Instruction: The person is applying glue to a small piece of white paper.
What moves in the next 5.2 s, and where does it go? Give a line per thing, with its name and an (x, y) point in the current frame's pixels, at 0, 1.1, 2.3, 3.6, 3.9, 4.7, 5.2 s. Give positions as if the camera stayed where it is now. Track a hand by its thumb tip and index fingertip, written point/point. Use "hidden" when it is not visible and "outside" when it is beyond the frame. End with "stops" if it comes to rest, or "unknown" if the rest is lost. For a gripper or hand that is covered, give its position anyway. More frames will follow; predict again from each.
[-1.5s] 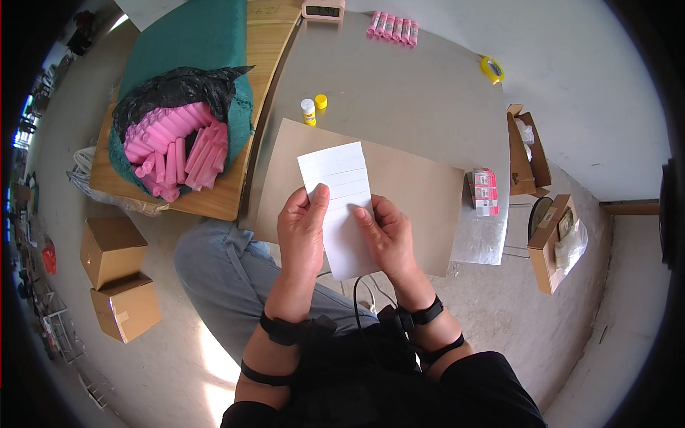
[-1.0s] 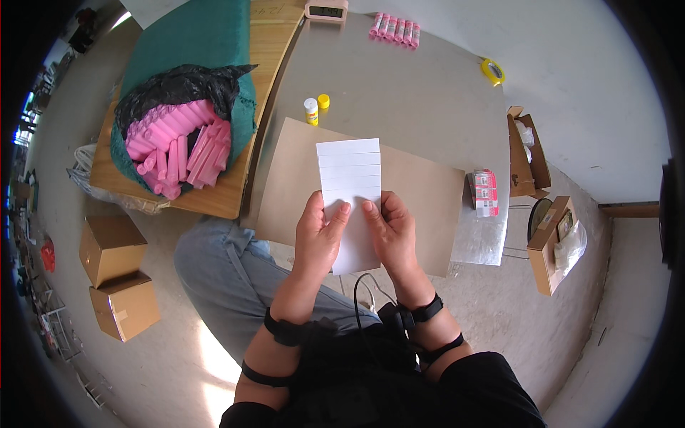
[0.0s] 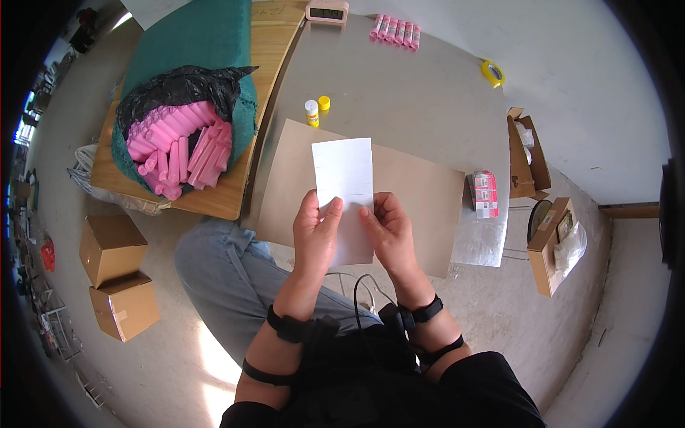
small white paper: (346, 197) (368, 200) stops
yellow glue stick: (311, 114) (311, 114) (306, 112) (405, 248) (415, 253) (432, 225) (440, 216)
left hand: (338, 198)/(336, 192) (352, 219)/(358, 205) (365, 227)/(363, 217) (408, 238)/(403, 224) (414, 249)/(408, 226) (388, 228)/(388, 207) (365, 229)/(370, 217)
right hand: (361, 208)/(363, 204) (375, 203)/(379, 202) (324, 139)/(307, 125) (415, 248)/(404, 228) (432, 251)/(402, 237) (452, 222)/(423, 215) (464, 219)/(445, 216)

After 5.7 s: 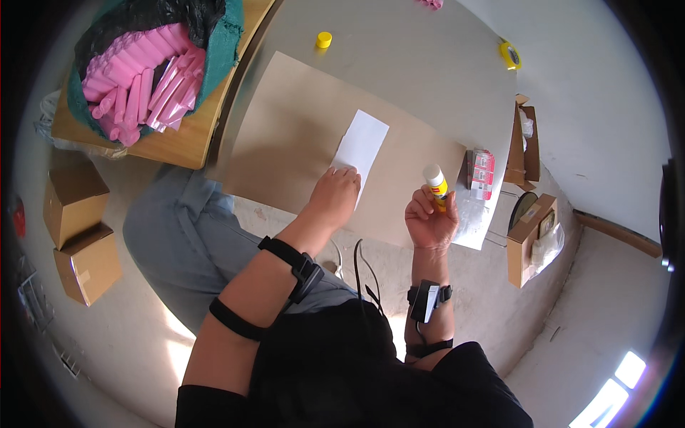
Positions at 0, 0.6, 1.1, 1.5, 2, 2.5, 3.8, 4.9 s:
yellow glue stick: (437, 185) (404, 189) (394, 195) (388, 201) (385, 202) (380, 208) (424, 179) (382, 162)
left hand: (354, 185)/(354, 178) (347, 187)/(354, 177) (326, 160)/(336, 141) (330, 158)/(342, 138) (331, 157)/(342, 137) (325, 158)/(333, 143) (346, 191)/(355, 178) (353, 189)/(356, 173)
right hand: (456, 192)/(435, 185) (423, 183)/(416, 181) (399, 178)/(382, 166) (392, 184)/(375, 172) (391, 184)/(370, 174) (387, 189)/(366, 181) (430, 179)/(434, 176) (375, 164)/(386, 155)

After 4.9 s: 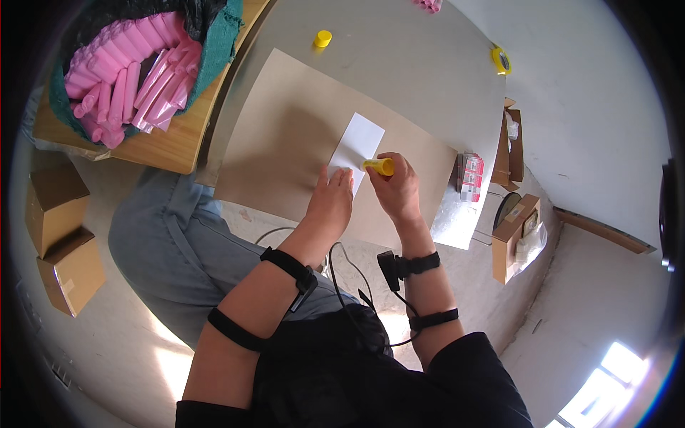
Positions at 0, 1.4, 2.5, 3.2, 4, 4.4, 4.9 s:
yellow glue stick: (378, 166) (412, 138) (385, 168) (400, 163) stops
right hand: (371, 168)/(383, 159) (407, 135)/(415, 131) (379, 168)/(389, 161) (391, 163)/(402, 158) (393, 146)/(388, 130) stops

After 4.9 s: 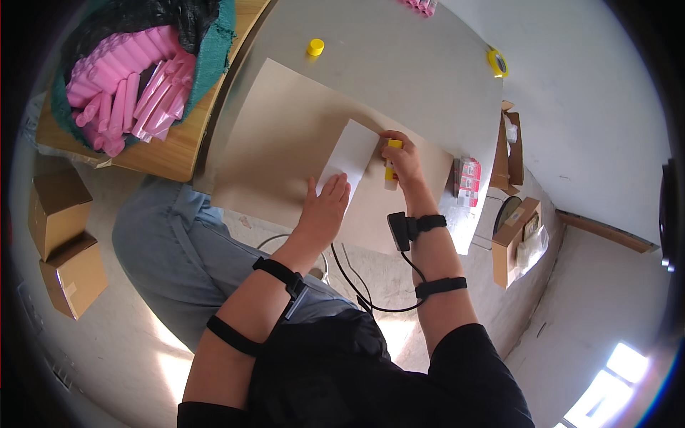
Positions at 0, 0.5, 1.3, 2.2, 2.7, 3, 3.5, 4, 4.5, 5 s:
yellow glue stick: (393, 164) (389, 163) (378, 201) (374, 200) (377, 200) (390, 214) (395, 221) (385, 166) (344, 161) (355, 143)
right hand: (384, 153)/(382, 136) (382, 153)/(378, 136) (375, 189)/(369, 171) (370, 188)/(365, 171) (374, 188)/(369, 171) (392, 202)/(390, 188) (406, 206)/(402, 203) (375, 163)/(381, 158) (336, 162)/(347, 150) (344, 144)/(357, 133)

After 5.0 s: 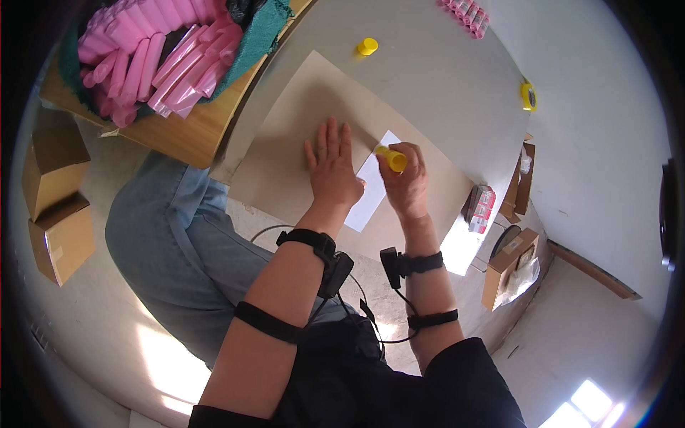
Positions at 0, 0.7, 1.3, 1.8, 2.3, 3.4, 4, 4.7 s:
small white paper: (370, 181) (372, 185) (375, 175) (370, 158) stops
yellow glue stick: (391, 157) (383, 173) (433, 203) (447, 186) (439, 172) (425, 188) (442, 193) (426, 169)
left hand: (358, 179)/(343, 125) (357, 179)/(343, 127) (355, 175)/(358, 132) (445, 179)/(436, 166) (448, 179)/(437, 163) (442, 206)/(429, 187) (444, 192)/(438, 167) unknown
right hand: (378, 156)/(394, 148) (380, 170)/(391, 165) (445, 197)/(438, 196) (449, 198)/(447, 187) (448, 200)/(437, 183) (437, 208)/(420, 192) (450, 202)/(437, 181) (435, 182)/(419, 160)

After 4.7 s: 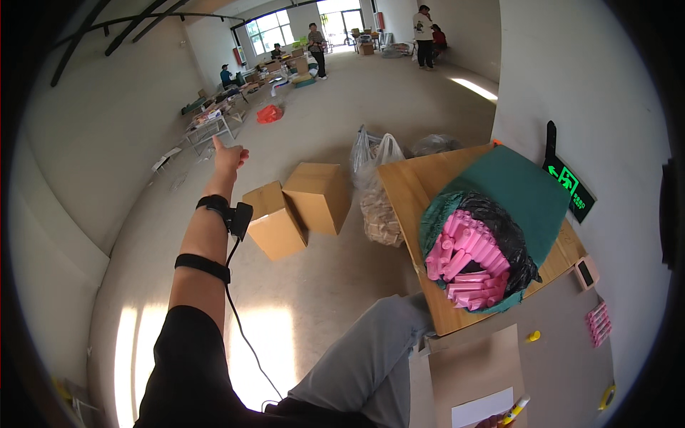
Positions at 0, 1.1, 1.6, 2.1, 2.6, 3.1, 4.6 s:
yellow glue stick: (515, 411) (503, 405) (504, 404) outside outside (502, 422) (519, 389)
left hand: (244, 149)/(216, 141) (505, 412)/(507, 405) (507, 411)/(507, 404) (470, 409)/(477, 408) (465, 414)/(471, 413) (461, 416)/(471, 412) (461, 421)/(472, 415)
right hand: (515, 419)/(515, 405) (505, 417)/(498, 404) (505, 418)/(501, 404) outside outside (504, 423)/(510, 420) (515, 387)/(523, 387)

